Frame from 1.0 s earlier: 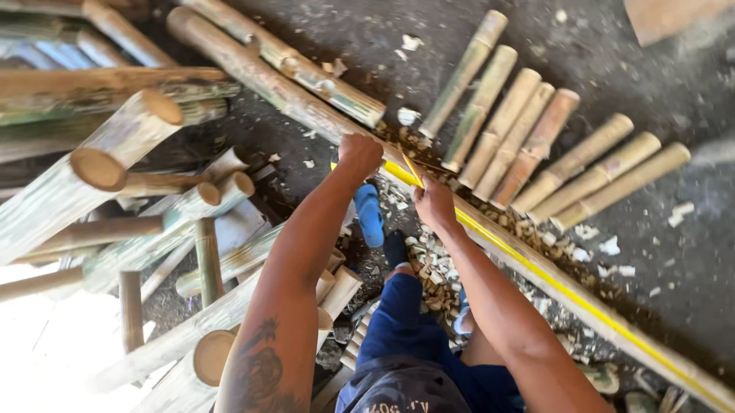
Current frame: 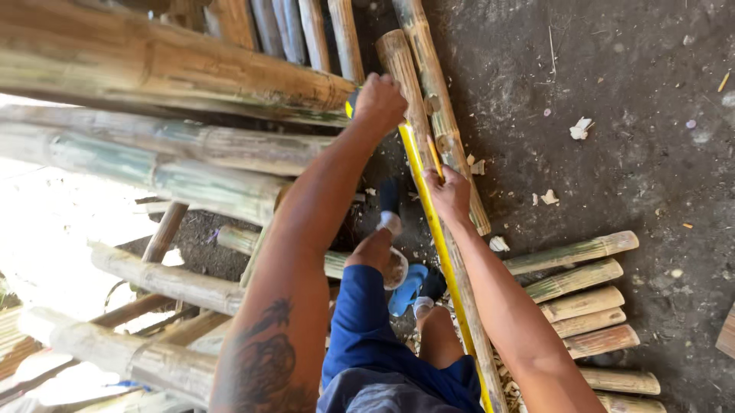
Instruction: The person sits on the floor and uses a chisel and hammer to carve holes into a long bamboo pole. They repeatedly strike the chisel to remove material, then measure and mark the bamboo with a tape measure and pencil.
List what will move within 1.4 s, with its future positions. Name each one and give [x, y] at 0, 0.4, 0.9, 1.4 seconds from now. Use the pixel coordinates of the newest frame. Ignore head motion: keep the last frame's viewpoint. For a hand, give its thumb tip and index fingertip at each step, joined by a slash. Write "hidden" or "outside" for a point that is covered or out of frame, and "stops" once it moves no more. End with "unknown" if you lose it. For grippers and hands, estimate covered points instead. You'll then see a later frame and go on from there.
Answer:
yellow and black tape measure: [354, 104] [331, 15] [349, 30] [357, 36]
yellow pencil: [435, 158] [402, 72] [402, 51] [403, 54]
left hand: [399, 122]/[391, 107] [368, 20]/[364, 15] [376, 24]/[374, 25] [381, 26]/[378, 28]
right hand: [428, 171]/[429, 171] [395, 80]/[401, 85] [398, 60]/[402, 64] [399, 63]/[403, 66]

